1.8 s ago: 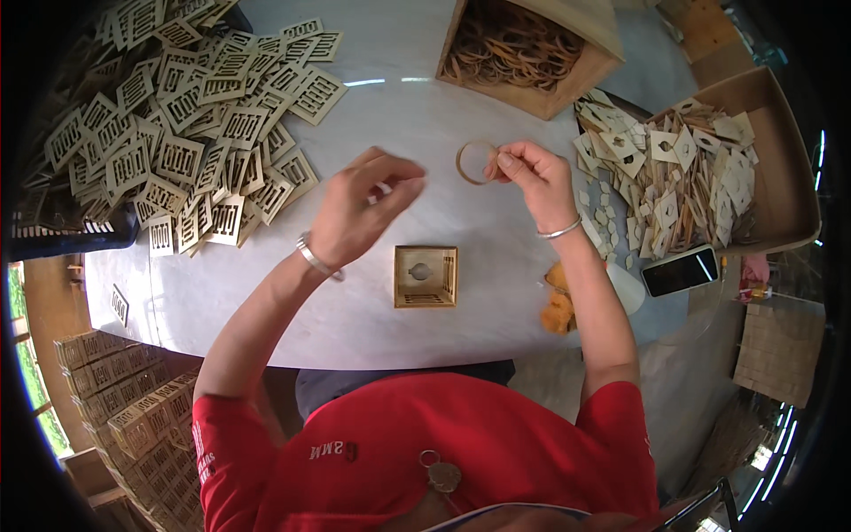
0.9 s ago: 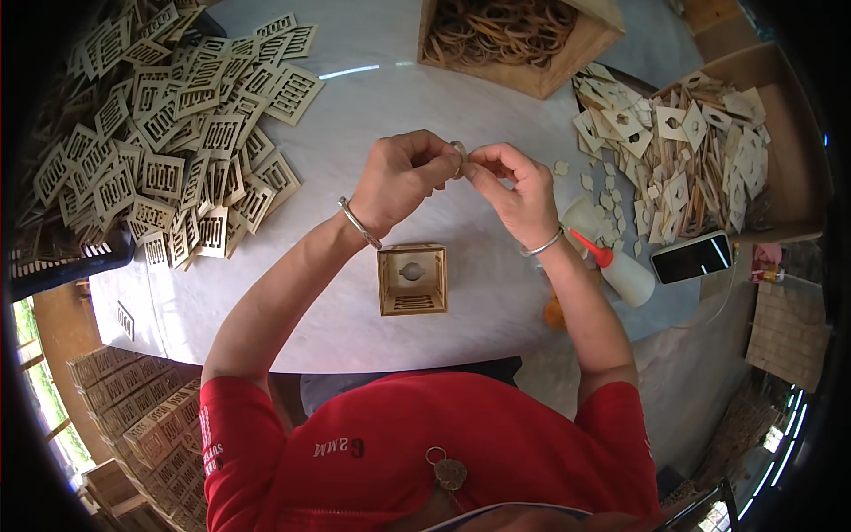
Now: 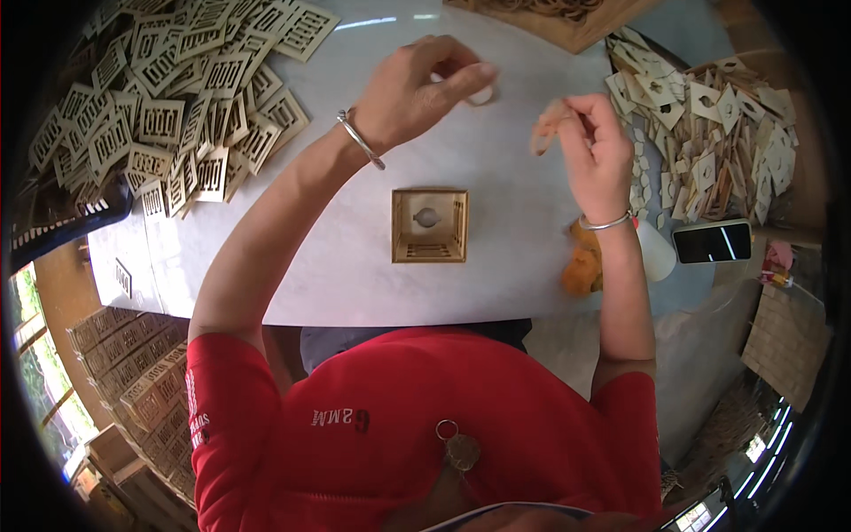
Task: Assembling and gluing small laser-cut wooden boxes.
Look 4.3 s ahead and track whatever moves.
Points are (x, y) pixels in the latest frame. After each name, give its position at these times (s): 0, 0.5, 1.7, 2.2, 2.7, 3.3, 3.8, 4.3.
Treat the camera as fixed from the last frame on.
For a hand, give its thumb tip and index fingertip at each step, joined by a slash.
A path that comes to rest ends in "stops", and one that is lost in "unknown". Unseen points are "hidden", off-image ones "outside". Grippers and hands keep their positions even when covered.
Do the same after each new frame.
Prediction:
tan rubber band: (545, 130) (479, 153) (424, 239) (433, 252) (442, 253) (439, 255) (438, 262) (440, 265)
left hand: (489, 81)/(470, 74) (463, 150)/(471, 153) (393, 260)/(369, 238) (397, 253)/(390, 248) (408, 258)/(396, 232) (392, 212)/(393, 204) (403, 188)/(398, 188) (404, 256)/(397, 183)
right hand: (562, 109)/(564, 111) (504, 161)/(499, 165) (474, 260)/(499, 238) (476, 251)/(492, 258) (475, 252)/(486, 230) (489, 208)/(485, 204) (469, 190)/(470, 185) (467, 250)/(465, 181)

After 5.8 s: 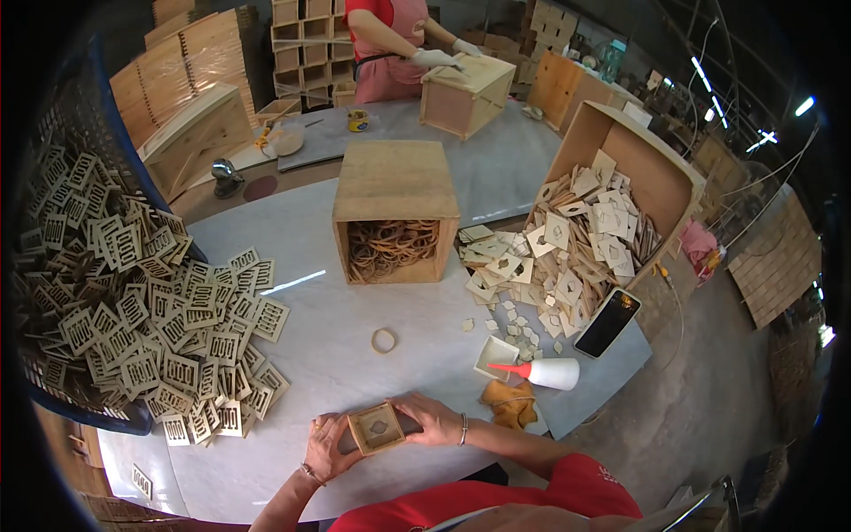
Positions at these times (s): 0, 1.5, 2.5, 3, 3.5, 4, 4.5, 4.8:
small slotted wooden box: (376, 428) (376, 424) (374, 422) outside outside stops
left hand: (367, 452)/(350, 417) (367, 450)/(351, 413) (376, 454)/(361, 442) outside outside unknown
right hand: (405, 441)/(390, 401) (404, 439)/(393, 403) (400, 432)/(386, 398) (366, 458)/(333, 441) (372, 457)/(344, 439) (385, 438)/(359, 425) (519, 335)/(517, 314) (559, 363)/(556, 336)

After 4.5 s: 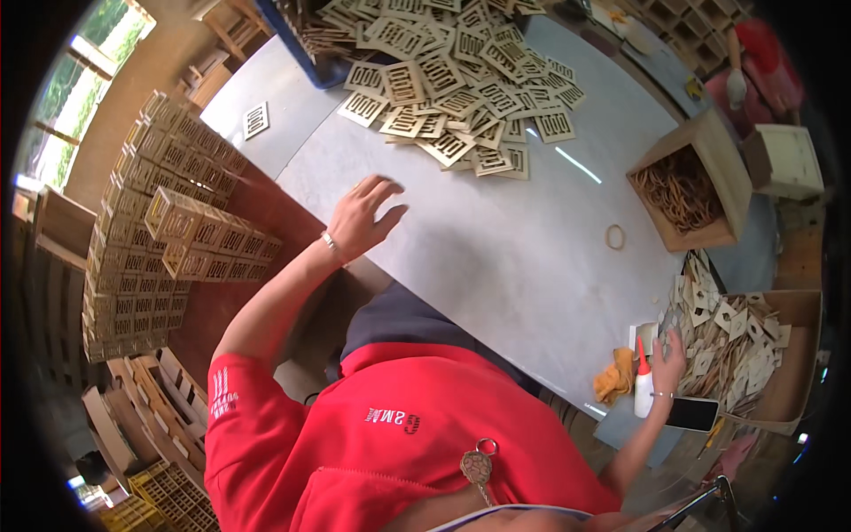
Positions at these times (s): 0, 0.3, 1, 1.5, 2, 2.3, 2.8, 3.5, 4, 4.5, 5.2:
white glue bottle with red nozzle: (644, 387) (646, 386) (665, 392) (653, 320) (627, 298) (627, 297) (631, 298) (649, 324) (642, 323) (636, 339) (639, 328)
slotted wooden panel: hidden (430, 122) (481, 190) (506, 259) (523, 289) (524, 294) (525, 292) (537, 291) (541, 289) (538, 280) (486, 249)
left hand: (397, 209)/(396, 192) (424, 154)/(433, 145) (452, 204)/(454, 194) (483, 248)/(486, 257) (503, 277)/(503, 281) (503, 282)/(504, 286) (503, 281)/(503, 285) (500, 271)/(504, 283) (503, 266)/(508, 278) (499, 256)/(504, 270) (466, 237)/(460, 235)
right hand: (656, 343)/(669, 329) (641, 391)/(659, 374) (673, 402)/(681, 393) (681, 341)/(675, 314) (653, 320)/(665, 281) (646, 326)/(674, 275) (647, 324)/(679, 275) (665, 346)/(680, 306) (661, 341)/(666, 306) (655, 361)/(661, 312) (668, 356)/(656, 310)

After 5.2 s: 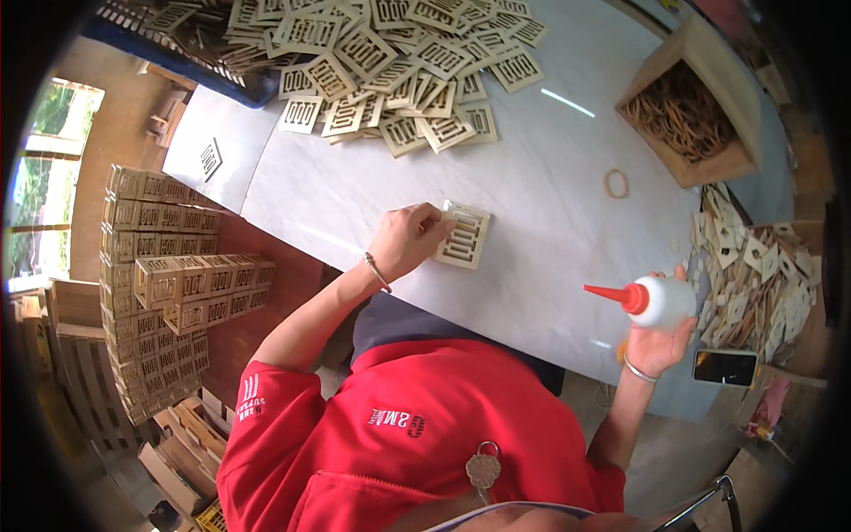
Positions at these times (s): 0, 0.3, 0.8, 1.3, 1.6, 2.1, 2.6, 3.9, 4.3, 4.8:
white glue bottle with red nozzle: (657, 301) (662, 298) (660, 306) (656, 314) (651, 304) (661, 319) (645, 302) (662, 306) (651, 324) (648, 326)
slotted wooden panel: hidden hidden hidden (289, 80) (367, 184) (497, 282) (504, 305) (513, 295) (506, 285) (443, 249)
left hand: (443, 221)/(437, 219) (341, 115)/(343, 112) (324, 83)/(317, 55) (311, 111)/(319, 97) (347, 200)/(352, 198) (469, 278)/(469, 268) (482, 295)/(480, 292) (470, 273)/(482, 279) (463, 260)/(477, 268) (420, 243)/(425, 243)
right hand: (695, 325)/(677, 267) (696, 318)/(677, 267) (696, 321)/(680, 275) (689, 341)/(675, 288) (682, 333)/(676, 274) (685, 357)/(710, 276) (663, 334)/(705, 252) (687, 323)/(693, 267) (678, 344)/(689, 278) (677, 347)/(677, 286)

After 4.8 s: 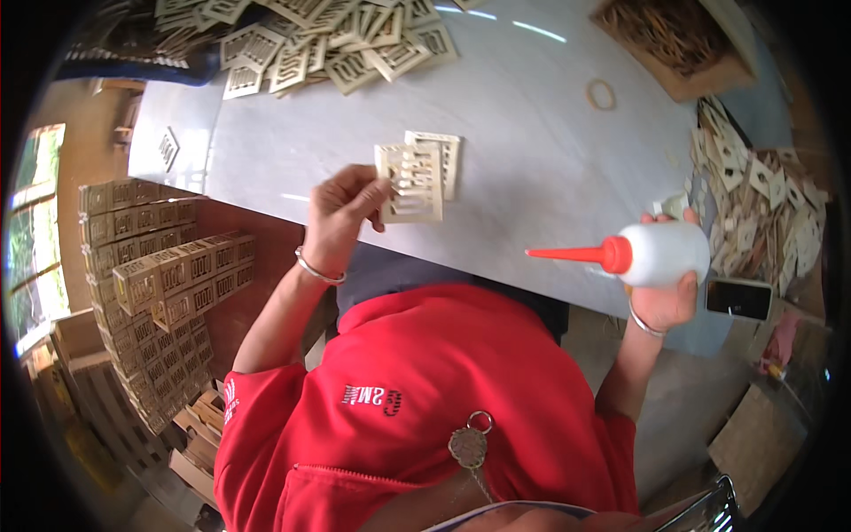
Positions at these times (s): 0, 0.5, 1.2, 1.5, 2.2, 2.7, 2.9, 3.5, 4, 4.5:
white glue bottle with red nozzle: (657, 254) (666, 236) (661, 236) (665, 254) (642, 218) (648, 221) (659, 227) (667, 225) (660, 246) (662, 255)
slotted wooden panel: hidden hidden hidden outside (472, 212) (478, 224) (478, 223) (484, 222) (477, 205) (396, 195)
left hand: (388, 182)/(394, 182) (287, 79)/(284, 81) (317, 13)/outside (308, 23)/(314, 15) (452, 197)/(447, 199) (459, 208)/(450, 211) (456, 205)/(453, 209) (442, 194)/(453, 202) (434, 178)/(438, 194) (370, 180)/(378, 187)
right hand: (693, 278)/(684, 209) (696, 258)/(685, 200) (693, 256)/(685, 202) (696, 274)/(688, 218) (677, 249)/(693, 169) (673, 246)/(702, 172) (686, 253)/(710, 184) (699, 242)/(697, 186) (693, 264)/(692, 195) (699, 278)/(687, 206)

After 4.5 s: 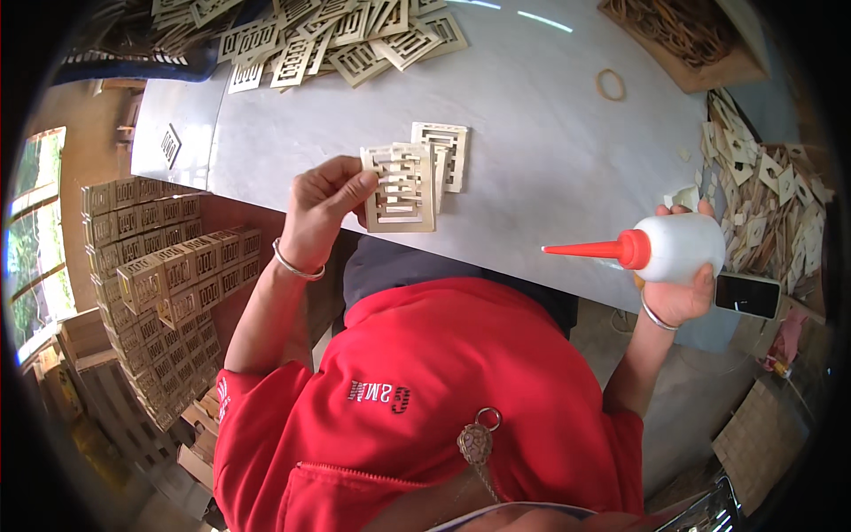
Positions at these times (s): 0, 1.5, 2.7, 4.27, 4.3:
white glue bottle with red nozzle: (673, 247) (665, 214) (664, 225) (678, 238) (679, 238)
slotted wooden panel: hidden (354, 125) (503, 212) stops
left hand: (372, 172)/(381, 178) (334, 150)/(320, 92) (471, 217)/(465, 203) (468, 209)/(471, 198) (468, 208)/(471, 197)
right hand: (709, 272)/(697, 197) (703, 236)/(685, 172) (695, 256)/(711, 185) (708, 256)/(706, 204) (708, 257)/(706, 204)

